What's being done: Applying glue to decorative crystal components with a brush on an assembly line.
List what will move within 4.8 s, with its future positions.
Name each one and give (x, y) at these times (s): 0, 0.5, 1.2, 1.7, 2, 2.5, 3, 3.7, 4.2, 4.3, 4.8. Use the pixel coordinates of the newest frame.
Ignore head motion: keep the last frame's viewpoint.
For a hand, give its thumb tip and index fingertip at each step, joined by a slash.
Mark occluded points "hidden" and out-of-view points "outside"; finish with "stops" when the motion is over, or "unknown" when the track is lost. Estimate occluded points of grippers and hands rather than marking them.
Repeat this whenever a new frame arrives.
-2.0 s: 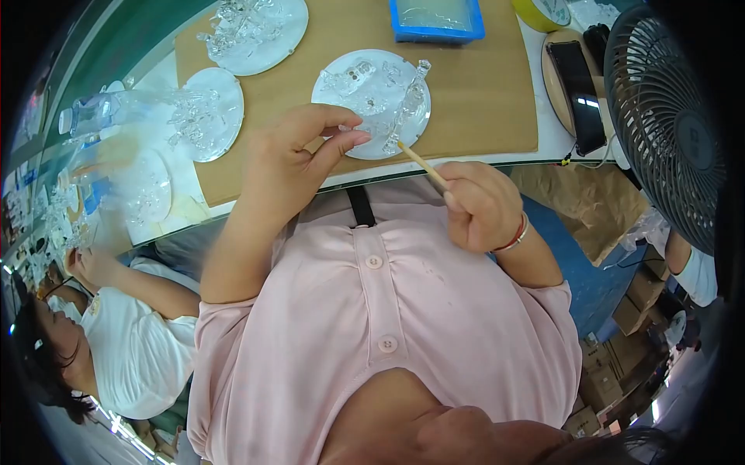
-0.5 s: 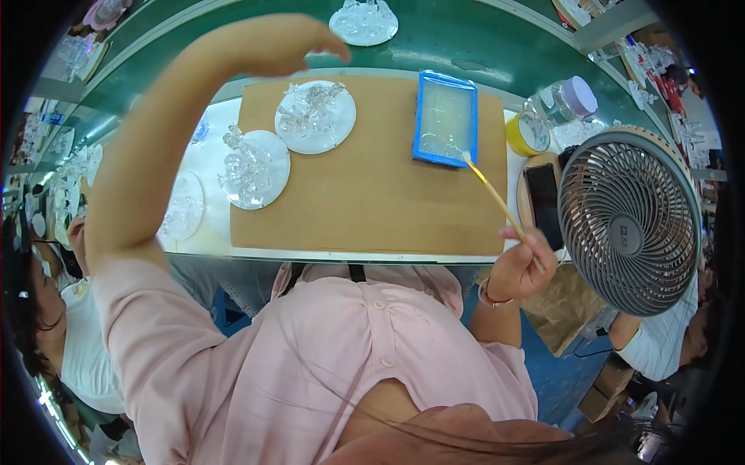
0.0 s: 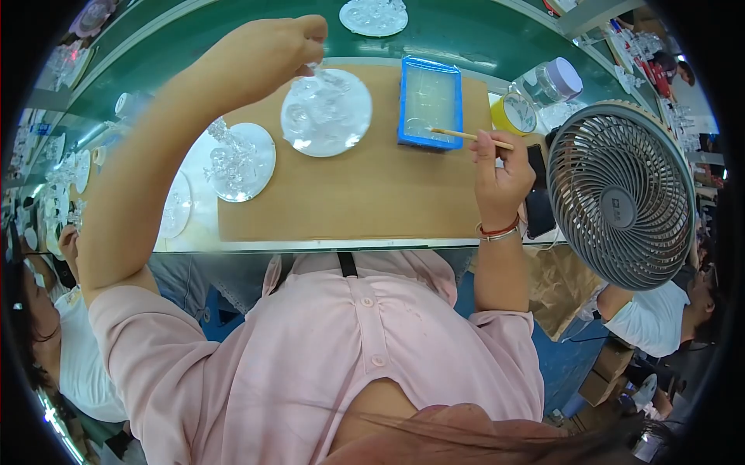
wooden glue brush: (468, 136) (458, 130) (453, 127) (472, 186) (404, 227) (385, 207) (393, 211) (352, 210) (361, 172) (370, 169) (398, 193)
crystal ornament on round base: (326, 112) (342, 183) (352, 178) (352, 178) (352, 178) (354, 182) stops
left hand: (302, 67)/(307, 59) (333, 151)/(318, 142) (326, 154)/(322, 141) (323, 158)/(320, 139) (321, 156)/(322, 140) (327, 159)/(328, 146) (332, 162)/(332, 148) (336, 164)/(334, 154) stops
right hand: (480, 134)/(487, 134) (468, 123)/(475, 122) (469, 119)/(471, 120) (505, 191)/(505, 185) (418, 234)/(420, 227) (395, 213)/(395, 207) (414, 222)/(411, 216) (365, 228)/(358, 223) (363, 174)/(369, 169) (376, 169)/(381, 165) (411, 201)/(415, 195)

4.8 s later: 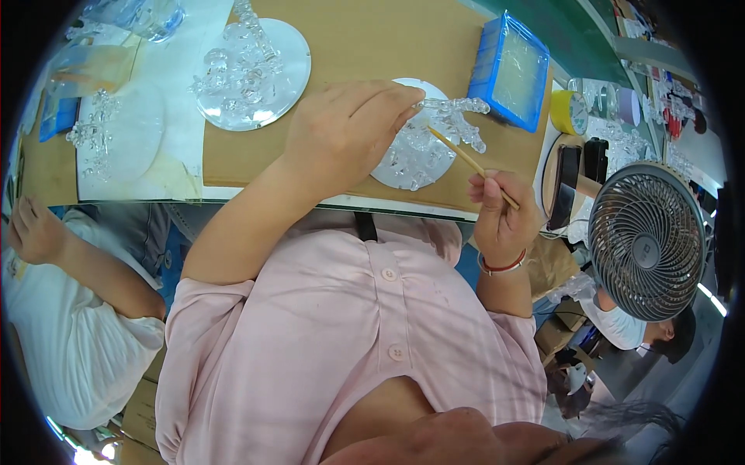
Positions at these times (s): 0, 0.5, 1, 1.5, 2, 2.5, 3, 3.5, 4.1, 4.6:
wooden glue brush: (470, 163) (494, 159) (498, 149) (542, 174) (544, 129) (507, 158) (503, 139) (497, 157) (480, 192) (485, 171)
crystal ornament on round base: (416, 137) (415, 134) (425, 135) (424, 122) (428, 120) (428, 120) (428, 120) (428, 120) (414, 122) (424, 119)
left hand: (409, 110)/(416, 97) (392, 107)/(402, 90) (397, 103)/(407, 94) (386, 86)/(389, 72) outside unknown
right hand: (486, 178)/(489, 172) (510, 168)/(508, 161) (510, 161)/(509, 154) (558, 197)/(554, 188) (556, 134)/(556, 133) (520, 169)/(520, 163) (517, 146)/(514, 141) (510, 167)/(511, 159) (496, 201)/(495, 199) (499, 181)/(500, 174)

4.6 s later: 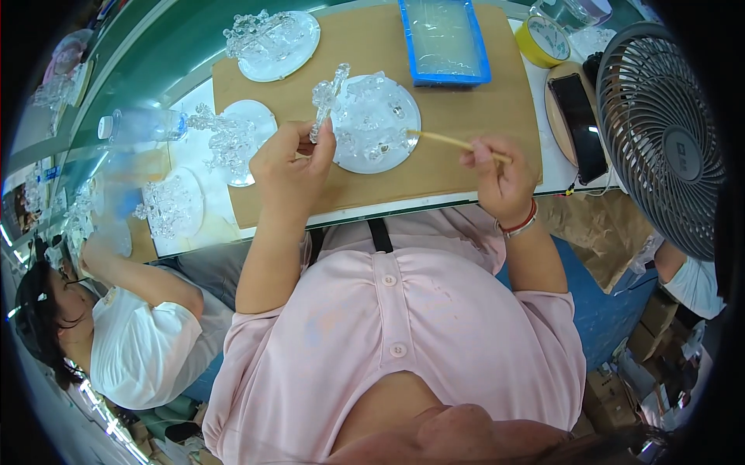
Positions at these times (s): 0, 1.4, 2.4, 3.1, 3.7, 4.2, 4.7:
wooden glue brush: (458, 144) (467, 181) (466, 192) (458, 203) (470, 191) (506, 83) (499, 123)
crystal ornament on round base: (371, 123) (374, 137) (379, 139) (377, 145) (385, 143) (357, 126) (361, 133)
left hand: (328, 123)/(316, 130) (355, 167)/(328, 109) (371, 181)/(339, 115) (364, 179)/(348, 162) (377, 181)/(362, 168) (361, 163)/(334, 146) (343, 158)/(337, 139)
right hand: (477, 149)/(476, 141) (491, 187)/(488, 182) (491, 201)/(488, 195) (475, 208)/(475, 205) (494, 199)/(491, 191) (539, 92)/(534, 84) (538, 129)/(529, 119)

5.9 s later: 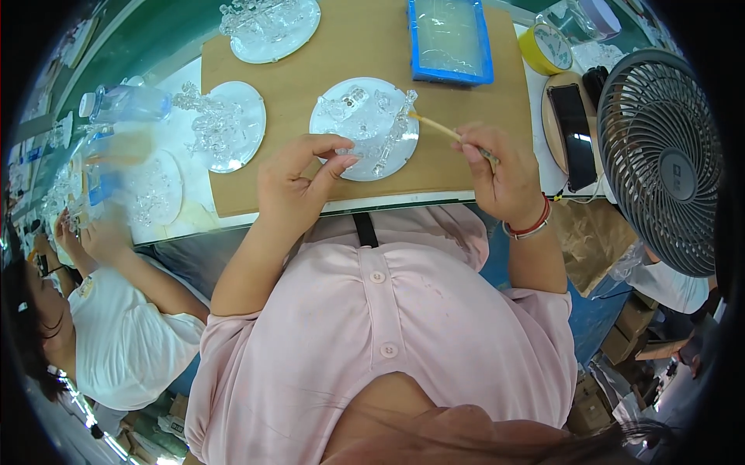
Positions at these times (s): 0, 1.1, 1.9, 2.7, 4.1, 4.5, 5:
wooden glue brush: (452, 135) (450, 184) (492, 78) (453, 150) (450, 119) (438, 161) (451, 133)
left hand: (348, 158)/(345, 145) (375, 169)/(372, 154) (362, 150)/(355, 140) (369, 151)/(362, 139) (368, 150)/(360, 138) (366, 152)/(359, 137) (357, 154)/(353, 135)
right hand: (473, 143)/(468, 137) (459, 194)/(455, 188) (514, 81)/(513, 79) (468, 157)/(467, 152) (469, 127)/(467, 120) (453, 163)/(451, 159) (459, 138)/(461, 132)

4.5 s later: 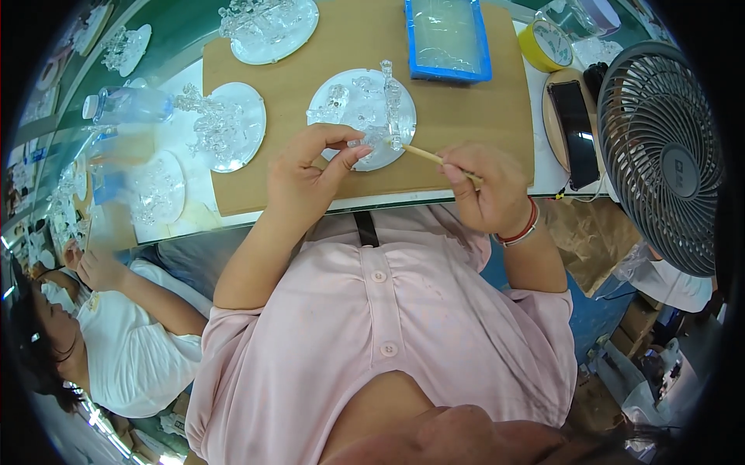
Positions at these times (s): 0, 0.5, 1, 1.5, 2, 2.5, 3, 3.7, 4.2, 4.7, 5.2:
wooden glue brush: (435, 159) (449, 131) (486, 162) (505, 204) (517, 204) (533, 155) (483, 68) (482, 55) (514, 61) (529, 65) (525, 71)
crystal ornament on round base: (363, 117) (366, 120) (370, 126) hidden outside stops
crystal ornament on round base: (128, 50) (128, 50) (128, 50) (128, 50) outside outside (303, 27) (332, 129) (338, 127) stops
left hand: (364, 151)/(357, 137) (355, 153)/(351, 135) (341, 151)/(342, 134) unknown
right hand: (451, 161)/(449, 158) (457, 136)/(459, 130) (509, 172)/(508, 161) (541, 254)/(542, 229) (549, 239)/(553, 220) (569, 196)/(571, 181) (507, 73)/(508, 69) (503, 49)/(509, 49) (527, 51)/(535, 56) (546, 52)/(553, 61) (546, 69)/(548, 68)

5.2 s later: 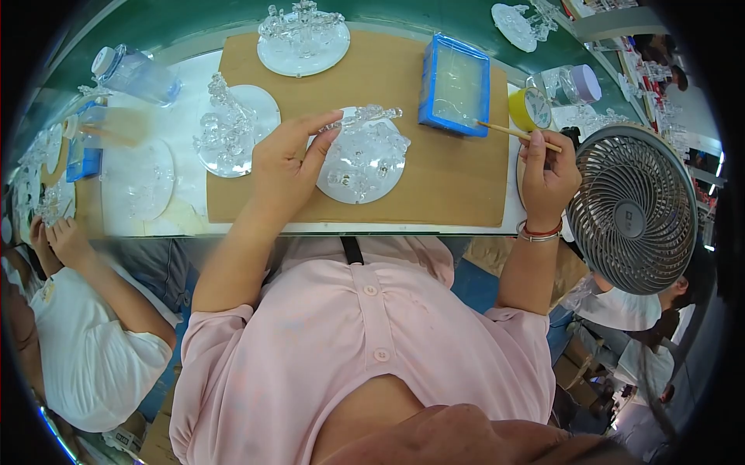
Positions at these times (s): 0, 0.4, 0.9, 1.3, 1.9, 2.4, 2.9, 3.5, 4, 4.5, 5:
wooden glue brush: (517, 134) (524, 138) (535, 157) (426, 214) (408, 188) (404, 196) (380, 178) (362, 185) (376, 147) (393, 159) (393, 154)
left hand: (333, 132)/(336, 113) (332, 131)/(335, 114) (339, 139)/(339, 123) (337, 138)/(341, 122) (337, 139)/(342, 124) (342, 139)/(349, 124) (348, 138)/(351, 125) (349, 141)/(350, 128) (347, 138)/(347, 128) (345, 138)/(345, 127) (349, 136)/(351, 121)
right hand: (535, 135)/(536, 134) (546, 138)/(545, 137) (567, 166)/(565, 163) (448, 222)/(451, 215) (421, 206)/(420, 197) (428, 210)/(422, 205) (409, 183)/(401, 175) (373, 218)/(373, 208) (379, 156)/(384, 147) (402, 178)/(407, 173) (401, 163)/(405, 155)

